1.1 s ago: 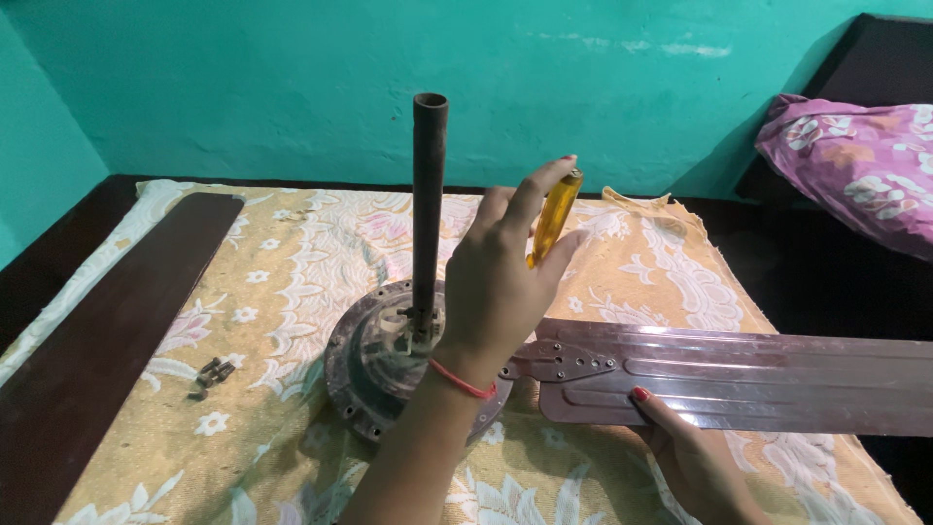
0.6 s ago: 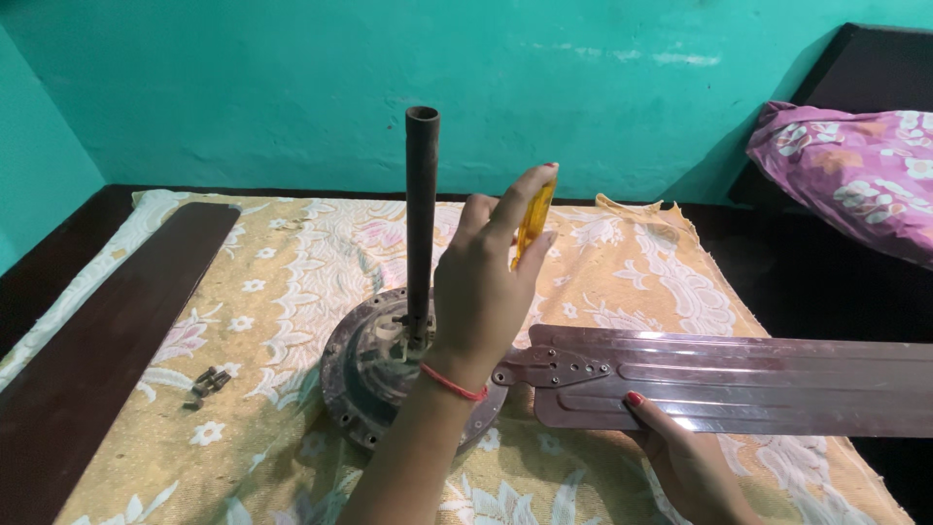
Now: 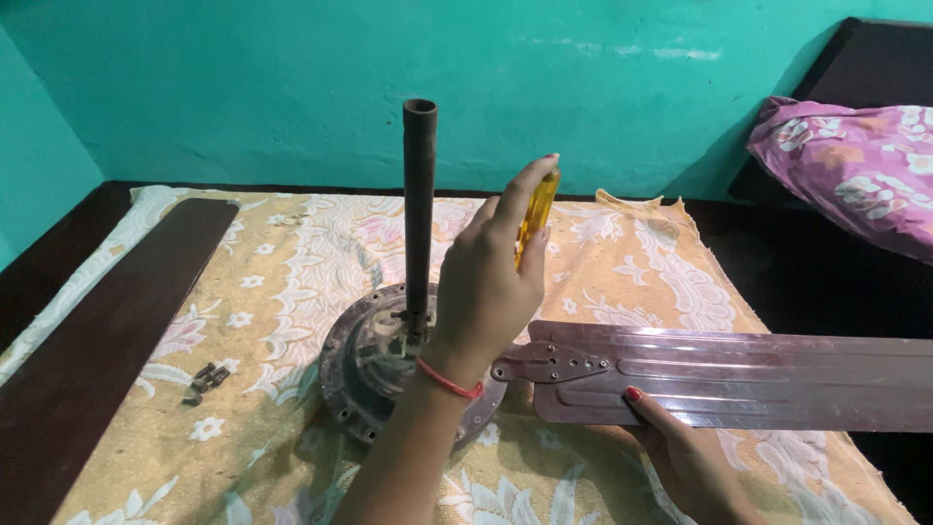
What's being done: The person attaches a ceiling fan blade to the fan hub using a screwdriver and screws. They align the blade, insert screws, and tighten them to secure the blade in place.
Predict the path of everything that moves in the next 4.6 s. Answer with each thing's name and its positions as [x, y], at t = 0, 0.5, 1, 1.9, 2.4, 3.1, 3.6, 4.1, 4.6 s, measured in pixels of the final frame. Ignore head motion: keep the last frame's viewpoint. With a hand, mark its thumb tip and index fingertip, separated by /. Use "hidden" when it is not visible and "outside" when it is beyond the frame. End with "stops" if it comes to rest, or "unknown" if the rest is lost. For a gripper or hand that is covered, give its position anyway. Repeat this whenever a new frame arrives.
left hand: [550, 227]/[552, 152] [555, 228]/[545, 152] [553, 239]/[539, 168] [541, 225]/[530, 160] [548, 231]/[537, 162] [547, 229]/[540, 161] [548, 231]/[536, 161] [557, 235]/[539, 167] [547, 229]/[529, 161]

